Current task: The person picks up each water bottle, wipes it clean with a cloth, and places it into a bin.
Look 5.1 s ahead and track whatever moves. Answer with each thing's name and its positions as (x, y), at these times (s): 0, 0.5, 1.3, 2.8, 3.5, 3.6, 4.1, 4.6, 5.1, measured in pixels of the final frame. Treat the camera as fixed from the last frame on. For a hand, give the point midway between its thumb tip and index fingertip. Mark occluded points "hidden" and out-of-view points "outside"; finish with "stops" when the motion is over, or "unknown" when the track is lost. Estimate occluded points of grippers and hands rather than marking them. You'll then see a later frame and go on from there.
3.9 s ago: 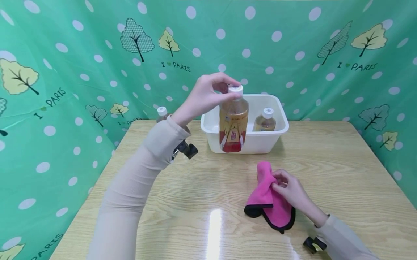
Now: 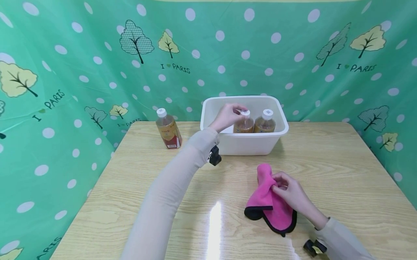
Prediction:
tea bottle with white cap: (169, 130) (169, 130) (169, 130) (169, 130) (170, 131) (170, 131) (169, 133) (176, 137) (185, 145)
left hand: (246, 114) (244, 112) (214, 105) (163, 106) (161, 110) (161, 110) (161, 113) (166, 117) (176, 125)

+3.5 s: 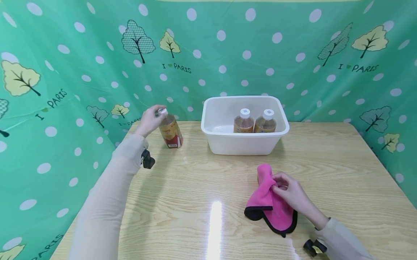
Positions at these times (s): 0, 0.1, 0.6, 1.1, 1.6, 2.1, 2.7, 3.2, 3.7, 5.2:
tea bottle with white cap: (170, 130) (170, 130) (169, 132) (175, 136) (184, 144) (196, 151) (219, 157) (230, 163) (233, 165) (232, 167)
pink cloth with black trim: (270, 200) (270, 200) (270, 201) (271, 199) (271, 196) (271, 194) (270, 191) (269, 189) (267, 187) (254, 173)
left hand: (162, 110) (162, 110) (162, 113) (167, 116) (177, 125) (194, 132) (219, 140) (231, 146) (236, 149) (237, 153)
right hand: (270, 184) (271, 184) (271, 183) (273, 182) (274, 180) (274, 177) (273, 175) (272, 174) (270, 172) (252, 156)

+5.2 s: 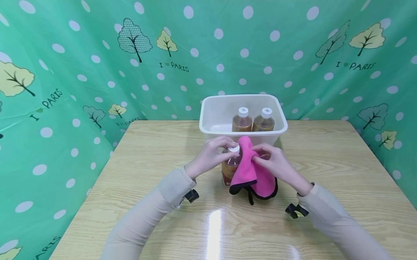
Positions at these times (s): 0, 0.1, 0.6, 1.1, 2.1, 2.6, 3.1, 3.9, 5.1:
pink cloth with black trim: (252, 172) (252, 172) (252, 175) (254, 184) (252, 177) (252, 172) (252, 177) (255, 186) (252, 172)
right hand: (250, 155) (249, 155) (250, 160) (248, 169) (250, 161) (249, 157) (249, 164) (248, 170) (250, 158)

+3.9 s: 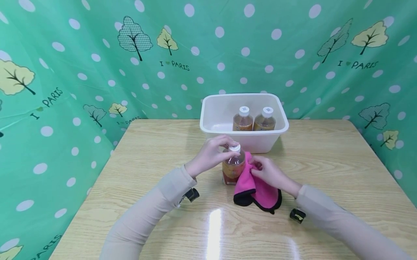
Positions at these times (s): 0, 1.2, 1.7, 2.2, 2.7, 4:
pink cloth with black trim: (255, 186) (253, 171) (255, 183) (256, 185) (260, 181) (266, 184)
right hand: (249, 169) (251, 158) (248, 168) (248, 168) (258, 167) (267, 170)

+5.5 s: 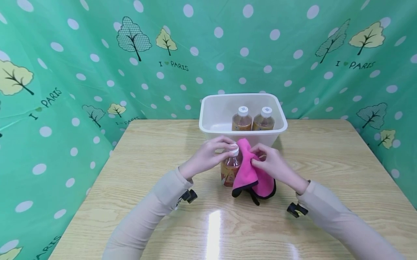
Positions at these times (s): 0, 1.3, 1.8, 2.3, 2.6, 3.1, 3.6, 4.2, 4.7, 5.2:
pink cloth with black trim: (252, 173) (254, 184) (253, 173) (252, 174) (252, 179) (254, 188) (255, 189) (252, 175) (252, 176) (254, 187)
right hand: (249, 158) (248, 166) (248, 158) (249, 161) (248, 166) (247, 173) (247, 173) (248, 159) (249, 162) (247, 172)

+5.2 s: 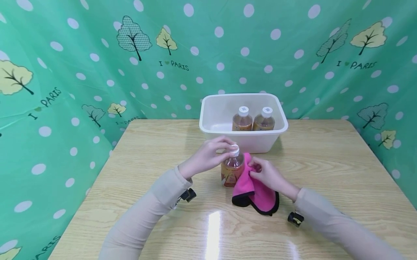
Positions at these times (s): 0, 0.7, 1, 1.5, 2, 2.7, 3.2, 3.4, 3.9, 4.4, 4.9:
pink cloth with black trim: (254, 187) (256, 188) (259, 187) (266, 189) (267, 189) (266, 189) (266, 188) (265, 185) (257, 177) (253, 177) (254, 185)
right hand: (248, 172) (250, 173) (258, 172) (267, 174) (269, 174) (268, 174) (267, 173) (266, 170) (258, 161) (252, 161) (251, 170)

